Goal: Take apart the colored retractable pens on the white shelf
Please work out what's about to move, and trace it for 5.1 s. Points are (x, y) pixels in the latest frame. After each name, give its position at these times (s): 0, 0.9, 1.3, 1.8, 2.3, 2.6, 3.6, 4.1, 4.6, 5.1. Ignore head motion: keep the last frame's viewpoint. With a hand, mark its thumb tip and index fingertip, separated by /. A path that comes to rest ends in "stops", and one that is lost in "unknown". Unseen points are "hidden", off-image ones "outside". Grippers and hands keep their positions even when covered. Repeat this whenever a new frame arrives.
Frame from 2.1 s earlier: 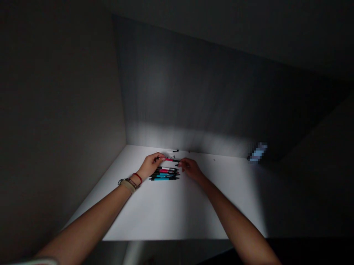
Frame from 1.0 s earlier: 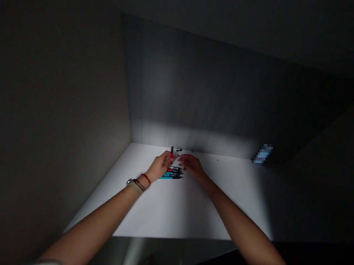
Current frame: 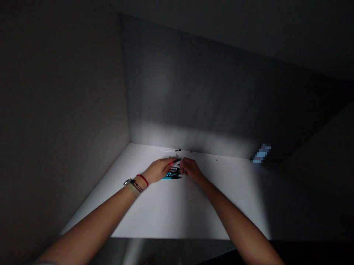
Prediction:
red retractable pen: (173, 162) (171, 163) (171, 165) (170, 165) (170, 165) (170, 165) (150, 150) (166, 162) (166, 163) (166, 155)
left hand: (173, 165)/(179, 161) (174, 165)/(174, 165) (174, 166)/(175, 165) (174, 165)/(174, 165) (173, 166)/(174, 166) (173, 166)/(174, 166) (154, 150)/(155, 150) (168, 162)/(169, 163) (170, 165)/(171, 164) (164, 149)/(163, 151)
right hand: (180, 161)/(182, 169) (178, 166)/(180, 164) (178, 164)/(178, 163) (178, 165)/(178, 163) (178, 165)/(178, 164) (179, 165)/(179, 163) (185, 165)/(185, 158) (182, 164)/(181, 162) (186, 161)/(185, 157) (182, 161)/(184, 164)

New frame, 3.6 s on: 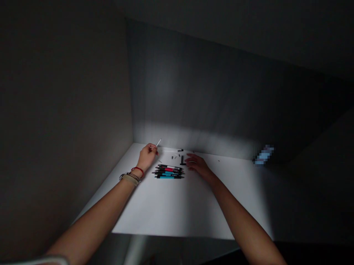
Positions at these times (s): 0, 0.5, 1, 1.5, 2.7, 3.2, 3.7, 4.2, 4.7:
red retractable pen: (153, 149) (168, 161) (168, 161) (168, 154) (184, 160) (175, 152) stops
white retractable pen: (169, 167) (169, 167) (169, 167) (169, 167) (169, 167) (169, 167) (169, 167) (176, 160) (176, 160)
left hand: (157, 149)/(158, 149) (171, 161)/(172, 162) (173, 163)/(174, 163) (166, 148)/(165, 150) (175, 162)/(175, 163) (165, 157)/(167, 156) (171, 160)/(173, 158) (174, 164)/(177, 158) (174, 160)/(176, 161)
right hand: (187, 164)/(187, 158) (184, 163)/(183, 162) (188, 160)/(188, 156) (184, 161)/(186, 163) (188, 156)/(188, 157) (186, 160)/(186, 156) (182, 169)/(183, 169) (184, 162)/(184, 164) (185, 160)/(184, 163)

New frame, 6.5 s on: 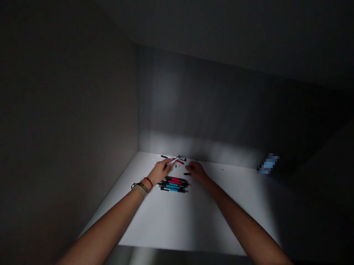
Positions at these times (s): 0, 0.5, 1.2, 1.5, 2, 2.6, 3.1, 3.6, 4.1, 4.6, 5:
white retractable pen: (174, 160) (171, 156) (173, 161) (175, 164) (176, 170) stops
left hand: (172, 164)/(173, 166) (170, 161)/(171, 160) (176, 162)/(176, 161) (177, 165)/(175, 165) (175, 171)/(174, 171) (173, 172)/(173, 172) (172, 170)/(173, 172) stops
right hand: (186, 167)/(189, 171) (181, 167)/(185, 170) (180, 171)/(178, 177) (186, 167)/(185, 177) (188, 167)/(188, 178) (187, 166)/(189, 179) (187, 168)/(189, 176) (188, 168)/(190, 177) stops

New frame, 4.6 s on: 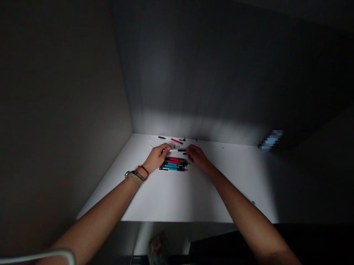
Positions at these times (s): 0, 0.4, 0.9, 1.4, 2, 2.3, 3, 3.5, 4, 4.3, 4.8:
white retractable pen: (174, 150) (174, 151) (175, 150) (173, 149) (172, 146) (167, 146) (170, 149) (176, 153) (169, 148) (170, 148) (180, 151)
black pen grip section: (182, 150) (182, 151) (183, 150) (182, 149) (182, 146) (187, 142) (179, 157) stops
left hand: (170, 149)/(172, 152) (171, 149)/(172, 153) (174, 151)/(173, 151) (172, 148)/(170, 155) (168, 145)/(168, 146) (166, 145)/(168, 141) (171, 149)/(174, 148) (176, 154)/(180, 150) (169, 149)/(171, 149) (170, 149)/(171, 150) (177, 153)/(178, 154)
right hand: (186, 148)/(189, 156) (187, 147)/(189, 158) (189, 146)/(190, 159) (187, 148)/(187, 153) (188, 148)/(188, 147) (192, 144)/(192, 145) (185, 151)/(184, 151) (182, 153)/(181, 153) (185, 151)/(185, 151) (187, 150)/(186, 144) (187, 147)/(186, 150)

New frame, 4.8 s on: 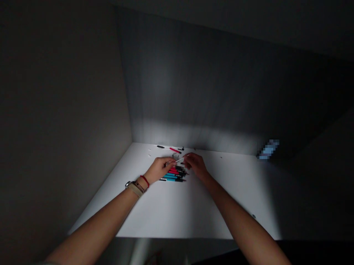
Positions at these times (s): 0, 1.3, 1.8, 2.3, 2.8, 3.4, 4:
left hand: (175, 163)/(177, 164) (176, 165)/(177, 163) (171, 161)/(173, 160) (154, 154)/(158, 151) (155, 154)/(156, 152) (171, 167)/(172, 166) (170, 166)/(170, 166)
right hand: (185, 157)/(185, 159) (183, 157)/(180, 153) (190, 152)/(189, 152) (187, 155)/(187, 157) (186, 157)/(186, 156) (187, 158)/(186, 155) (184, 160)/(182, 162)

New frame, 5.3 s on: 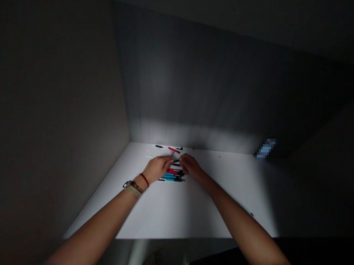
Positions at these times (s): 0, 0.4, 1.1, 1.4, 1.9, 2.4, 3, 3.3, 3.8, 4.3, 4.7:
right hand: (180, 158)/(181, 164) (179, 159)/(183, 166) (181, 160)/(183, 167) (180, 158)/(179, 160) (178, 160)/(180, 169) (176, 162)/(179, 168) (177, 161)/(181, 165) (177, 165)/(180, 163) (177, 163)/(179, 168) stops

